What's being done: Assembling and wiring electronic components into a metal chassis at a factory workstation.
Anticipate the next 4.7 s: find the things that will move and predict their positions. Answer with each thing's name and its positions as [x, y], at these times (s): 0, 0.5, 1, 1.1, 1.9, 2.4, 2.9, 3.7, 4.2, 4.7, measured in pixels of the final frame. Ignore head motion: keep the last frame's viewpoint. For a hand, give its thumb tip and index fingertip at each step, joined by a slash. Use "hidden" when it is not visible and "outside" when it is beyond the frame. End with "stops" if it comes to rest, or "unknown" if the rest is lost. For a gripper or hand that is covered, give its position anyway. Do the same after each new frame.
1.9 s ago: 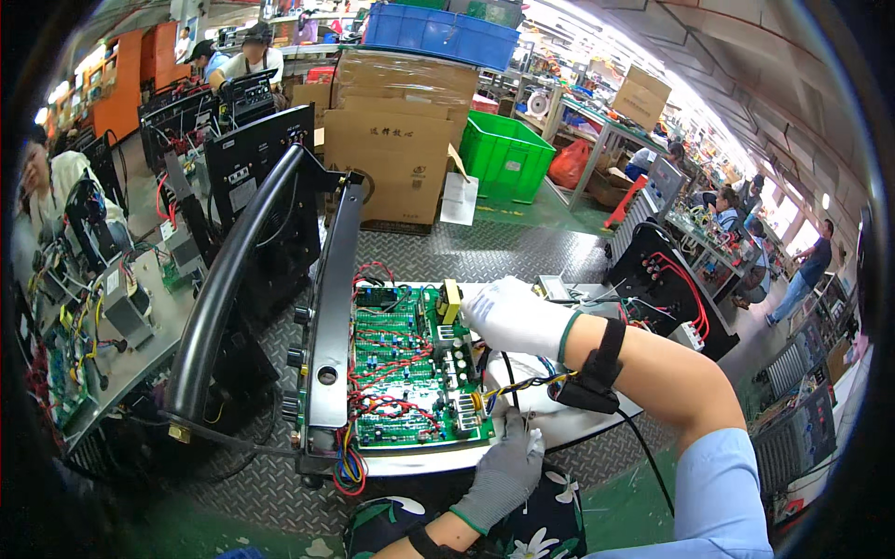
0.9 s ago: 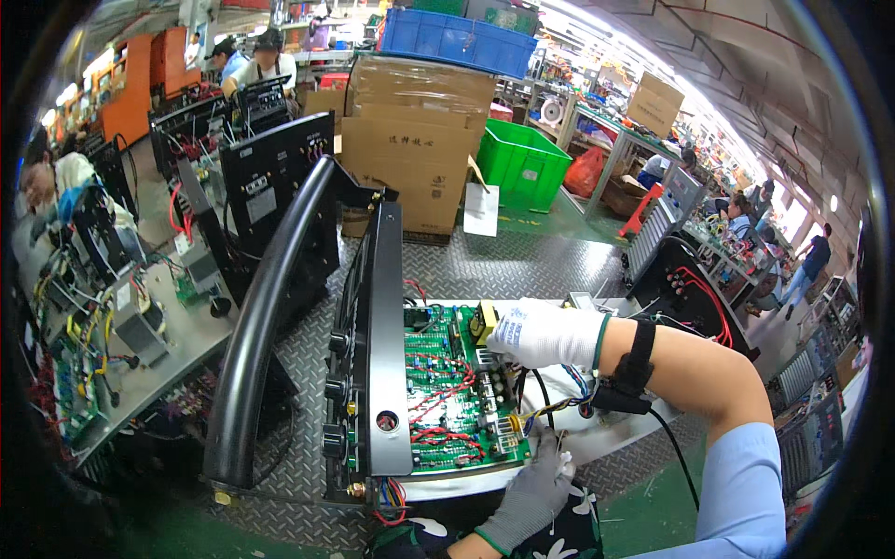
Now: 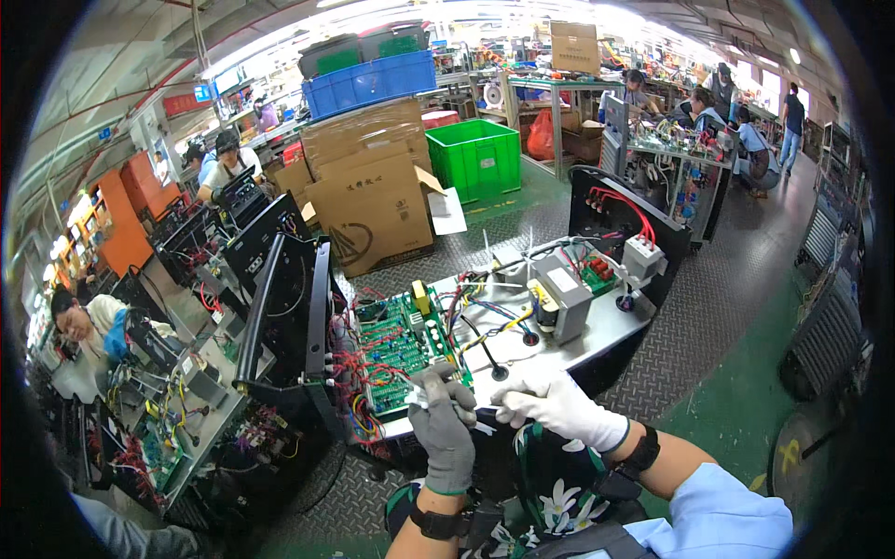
bunch of white cable ties: [417, 397] [436, 449] [477, 395] [478, 391] [459, 335] [453, 334] [469, 325] [453, 325] [456, 327] [465, 329]
white cable tie: [482, 408] [526, 391] [476, 324] [477, 345] [470, 329] [464, 327] [478, 319] [460, 325] [465, 324] [470, 335]
left hand: [424, 374]/[444, 370] [496, 390]/[498, 368] [483, 395]/[478, 392] [481, 393]/[475, 385] [453, 338]/[440, 336] [453, 343]/[439, 347] [475, 328]/[462, 316] [463, 328]/[468, 327] [471, 335]/[466, 344] [474, 330]/[465, 340]
right hand: [506, 401]/[493, 396] [551, 391]/[540, 386] [482, 346]/[494, 351] [479, 356]/[493, 353] [481, 345]/[476, 342] [474, 338]/[464, 332] [478, 328]/[474, 307] [470, 342]/[462, 332] [475, 351]/[466, 331] [481, 352]/[476, 352]

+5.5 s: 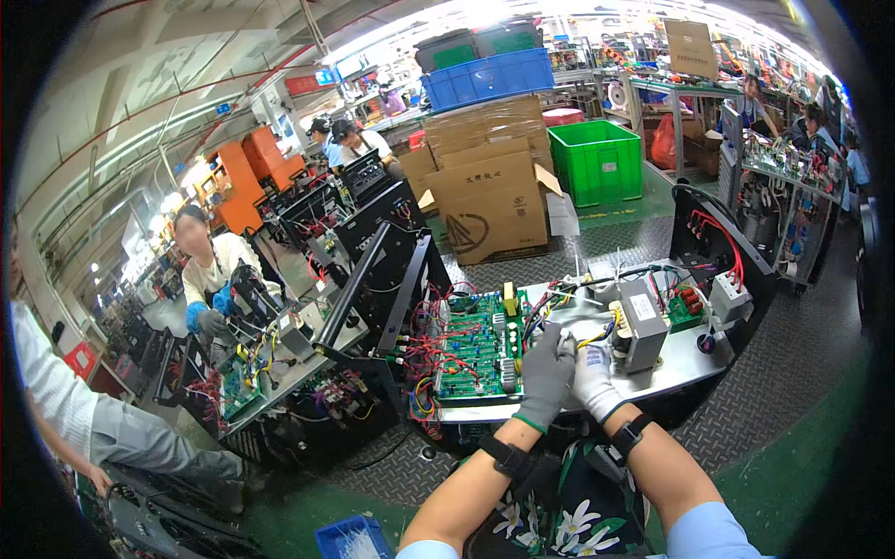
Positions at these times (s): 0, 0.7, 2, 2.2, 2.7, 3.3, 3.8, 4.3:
bunch of white cable ties: [566, 345] hidden [422, 475] [425, 473] [489, 395] [439, 411] [472, 434] [458, 430]
white cable tie: hidden hidden hidden hidden [530, 326] [546, 329] [491, 423] [504, 395]
left hand: [569, 340]/[561, 337] [462, 490]/[470, 481] [434, 473]/[428, 466] [443, 471]/[439, 465] [490, 391]/[481, 388] [446, 408]/[435, 394] [472, 430]/[472, 406] [459, 428]/[462, 410]
right hand: [563, 348]/[568, 340] [454, 493]/[453, 477] [434, 465]/[440, 460] [452, 459]/[459, 457] [564, 347]/[556, 341] [548, 356]/[544, 350] [508, 423]/[503, 418] [532, 399]/[536, 399]

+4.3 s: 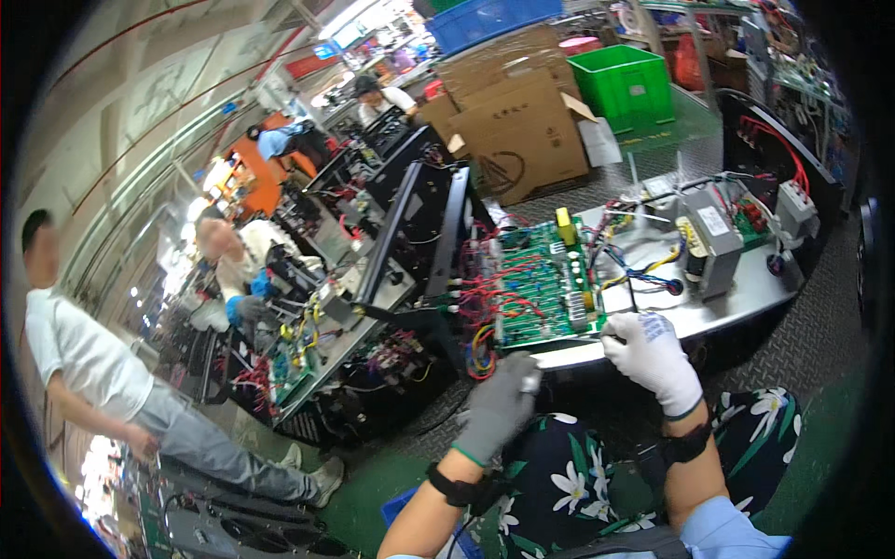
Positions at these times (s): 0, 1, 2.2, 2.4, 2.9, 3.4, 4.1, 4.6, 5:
bunch of white cable ties: [529, 383] [477, 405] [503, 392] [496, 389] [496, 395] [342, 386] [362, 386] [488, 399] [486, 435]
white cable tie: [576, 338] [557, 356] hidden hidden hidden hidden hidden hidden hidden
twisted red and black wire: [517, 303] [507, 336] [494, 366] [495, 370] [494, 371] [494, 370] [500, 370] [499, 376] [482, 376]
left hand: [529, 381]/[531, 360] [517, 362]/[510, 339] [512, 384]/[490, 376] [510, 381]/[496, 378] [516, 390]/[507, 386] [349, 375]/[324, 356] [362, 381]/[358, 375] [514, 395]/[505, 390] [459, 389]/[468, 385]
right hand: [607, 339]/[611, 340] [553, 360]/[557, 357] [513, 366]/[515, 362] [514, 367]/[515, 365] [514, 367]/[517, 363] [516, 366]/[518, 364] [526, 374]/[526, 367] [512, 365]/[511, 361] [513, 376]/[511, 370]

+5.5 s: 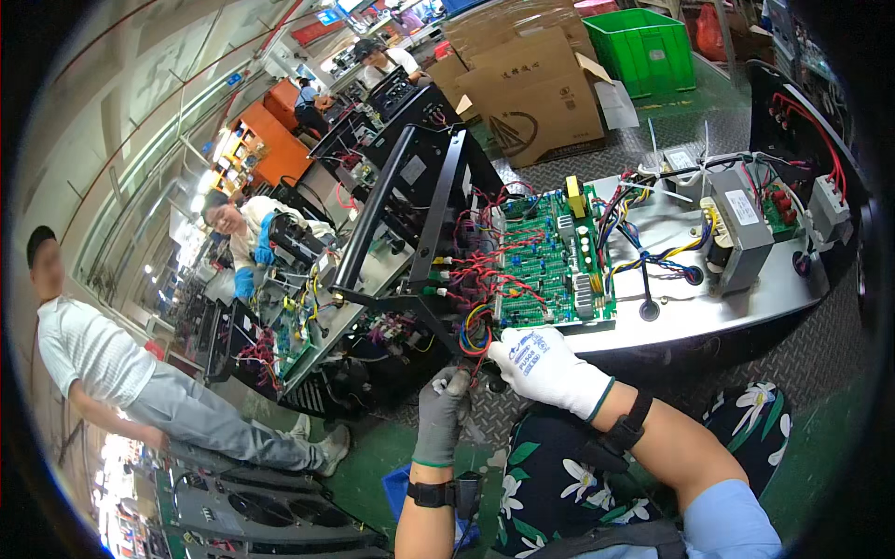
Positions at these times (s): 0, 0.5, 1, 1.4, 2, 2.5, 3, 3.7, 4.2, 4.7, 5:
bunch of white cable ties: [468, 422] [469, 398] [470, 375] [482, 378] [461, 385] [487, 381] [438, 396] [495, 375] [495, 375] [416, 384] [437, 380]
twisted red and black wire: [477, 366] [477, 357] [497, 357] [497, 355] [486, 366] [502, 345] [504, 349] [503, 349] [501, 349] [493, 346] [514, 337]
left hand: [464, 372]/[469, 377] [467, 360]/[481, 373] [500, 368]/[485, 366] [498, 371]/[480, 363] [486, 381]/[468, 370] [499, 376]/[498, 350] [501, 391]/[509, 353] [497, 368]/[496, 353] [499, 371]/[503, 354] [486, 378]/[501, 342] [501, 359]/[505, 314]
right hand: [505, 368]/[503, 357] [504, 366]/[502, 361] [511, 362]/[517, 354] [505, 356]/[506, 348] [498, 370]/[511, 339] [510, 345]/[512, 336] [523, 351]/[518, 345] [520, 354]/[511, 345] [516, 359]/[516, 349] [513, 357]/[507, 346] [539, 359]/[540, 352]

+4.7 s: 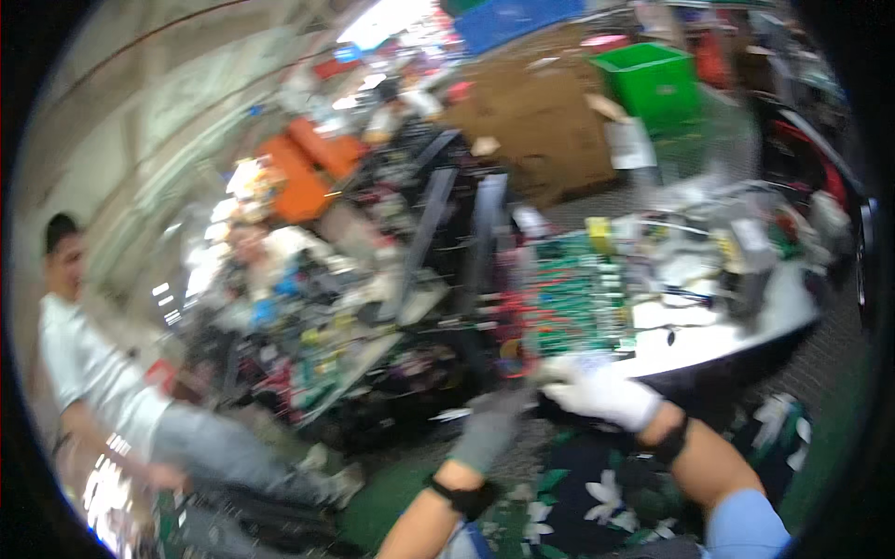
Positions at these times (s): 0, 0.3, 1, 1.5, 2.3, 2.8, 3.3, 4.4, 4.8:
open metal chassis with electronics: [650, 286] [650, 286] [650, 286] [650, 286] [650, 286] [650, 286] [650, 286] [606, 290] [625, 323]
bunch of white cable ties: [454, 414] [473, 411] [473, 408] [478, 406] [435, 447] [229, 397] [437, 425] [483, 446] [389, 455]
twisted red and black wire: [531, 377] [551, 369] [542, 356] hidden hidden hidden hidden hidden hidden
left hand: [522, 409]/[538, 374] [537, 391]/[542, 347] [546, 375]/[537, 340] [539, 381]/[538, 382] [458, 433]/[442, 400] [238, 403]/[229, 394] [440, 430]/[439, 410] [493, 446]/[495, 433] [408, 441]/[423, 435]
right hand: [551, 388]/[544, 378] [576, 389]/[576, 383] [572, 394]/[572, 386] [557, 381]/[554, 376] [577, 430]/[571, 405] unknown

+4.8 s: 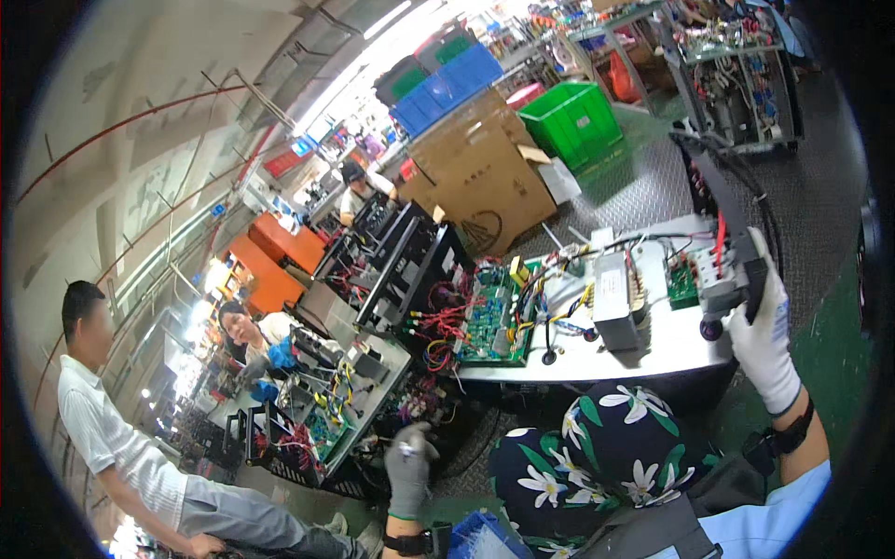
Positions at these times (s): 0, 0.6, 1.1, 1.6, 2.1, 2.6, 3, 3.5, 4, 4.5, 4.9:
bunch of white cable ties: [407, 449] [512, 444] [441, 483] [454, 434] [494, 362] [460, 394] [469, 395] [472, 402] [468, 407] [494, 373] [447, 397]
white cable tie: hidden [543, 445] [517, 464] hidden hidden hidden hidden hidden hidden hidden hidden
bundle of red twisted wires: [445, 319] [445, 319] [445, 319] [445, 319] [434, 310] [437, 306] [446, 301] [447, 305] [439, 311] [441, 314] [437, 302]
left hand: [420, 430]/[430, 427] [409, 410]/[450, 393] [441, 454]/[436, 431] [459, 434]/[455, 432] [503, 358]/[499, 349] [471, 378]/[473, 375] [479, 379]/[481, 377] [482, 386]/[483, 380] [478, 392]/[477, 387] [498, 367]/[491, 357] [453, 381]/[449, 377]
right hand: [752, 302]/[763, 235] [585, 455]/[567, 425] [560, 453]/[562, 452] [477, 333]/[481, 326] [483, 319]/[470, 327] [476, 329]/[456, 334] [486, 321]/[476, 322] [484, 331]/[485, 331] [474, 346]/[459, 347] [484, 316]/[483, 313] [477, 315]/[475, 313]

